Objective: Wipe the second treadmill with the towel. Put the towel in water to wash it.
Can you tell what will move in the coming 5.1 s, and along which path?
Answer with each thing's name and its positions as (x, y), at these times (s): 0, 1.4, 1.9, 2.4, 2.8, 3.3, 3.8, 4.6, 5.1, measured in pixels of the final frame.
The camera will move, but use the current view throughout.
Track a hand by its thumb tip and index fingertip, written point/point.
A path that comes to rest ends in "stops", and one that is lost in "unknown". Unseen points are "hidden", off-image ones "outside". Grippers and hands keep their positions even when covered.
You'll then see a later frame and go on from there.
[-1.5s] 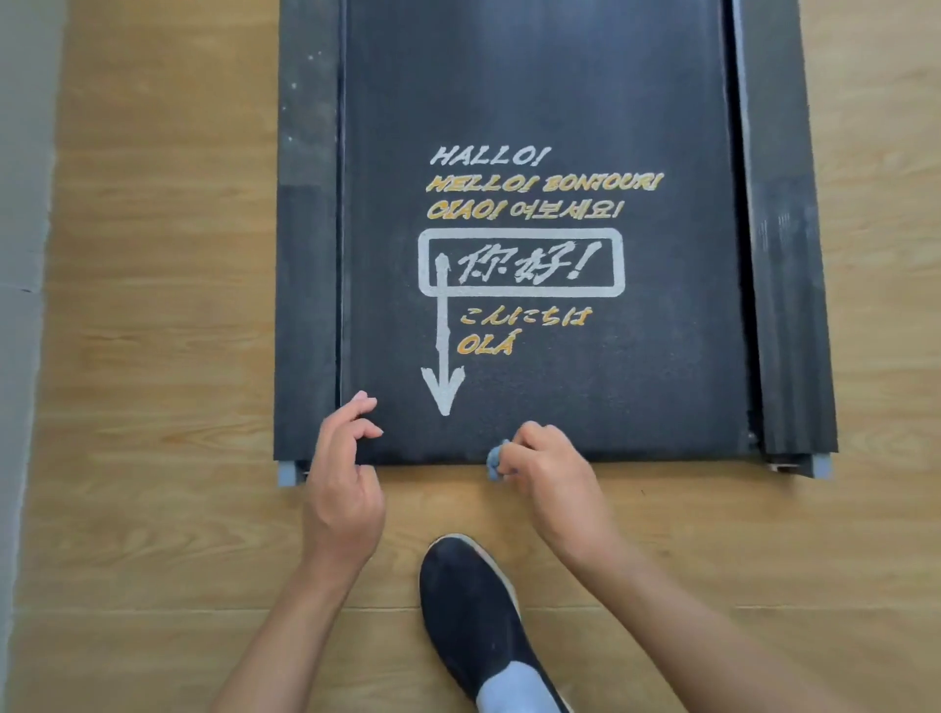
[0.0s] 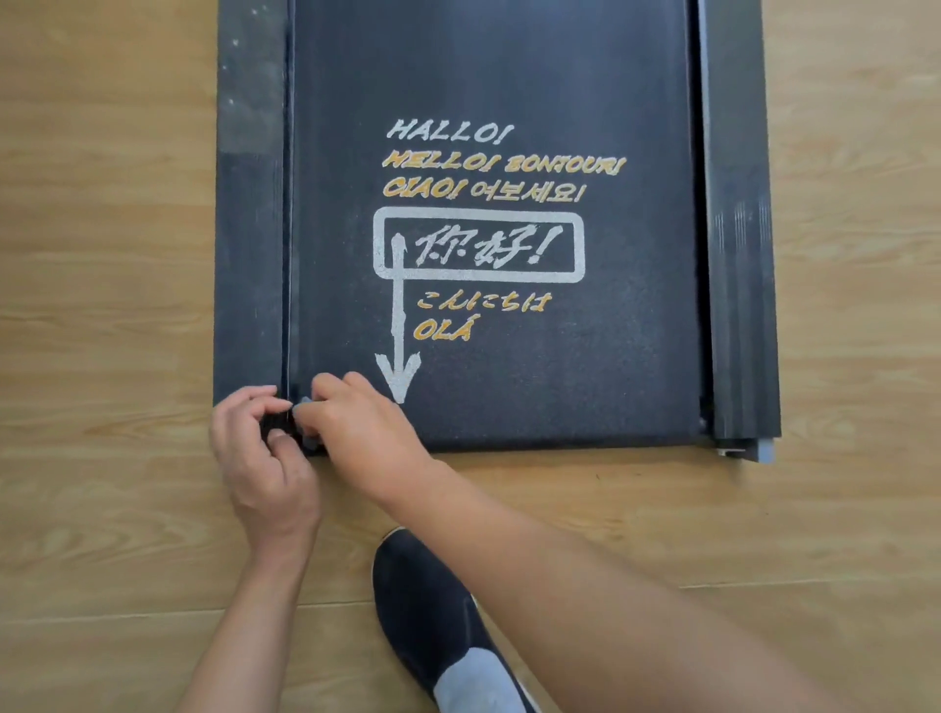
small blue towel: (303, 409) (518, 345) outside hidden hidden hidden hidden hidden hidden
left hand: (273, 443)/(283, 408) (476, 347)/(506, 326) (499, 53)/outside unknown
right hand: (323, 430)/(325, 435) (511, 338)/(521, 329) outside unknown

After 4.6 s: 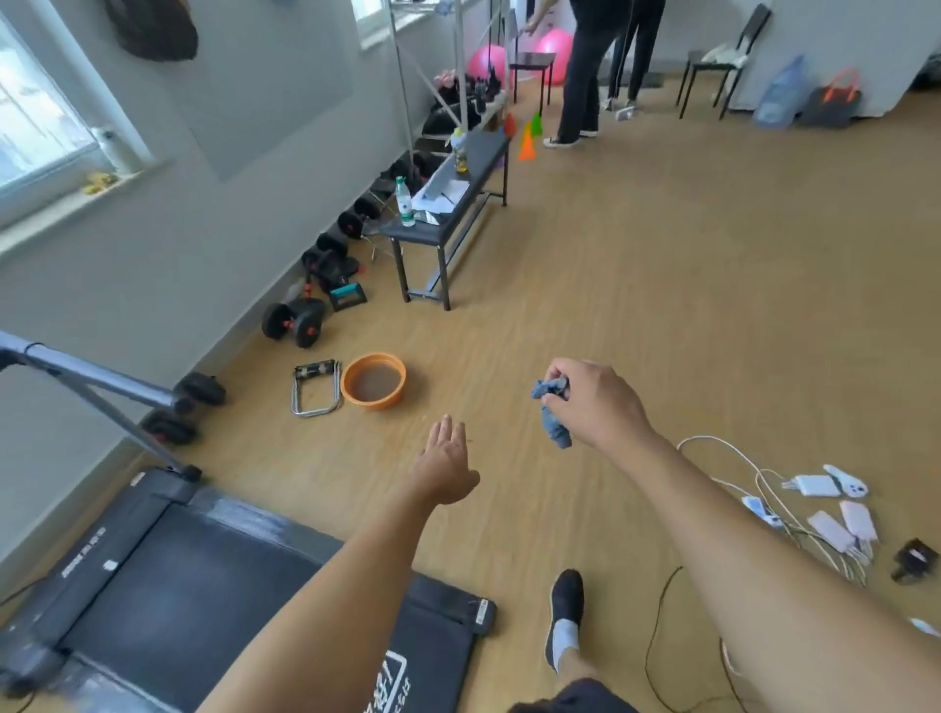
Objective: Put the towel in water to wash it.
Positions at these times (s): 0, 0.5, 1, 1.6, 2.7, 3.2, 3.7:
small blue towel: (553, 409) (390, 287) (343, 267) (376, 376) (368, 376) (372, 386) (375, 384)
left hand: (471, 471)/(455, 418) (356, 377)/(327, 357) (337, 324)/(319, 319) (375, 386)/(371, 382) (374, 389)/(362, 389) (367, 390)/(365, 390) (371, 385)/(374, 381)
right hand: (554, 394)/(556, 392) (391, 281)/(389, 277) (346, 272)/(346, 261) (380, 369)/(372, 370) (373, 376)/(364, 375) (378, 387)/(372, 390) (368, 384)/(370, 386)

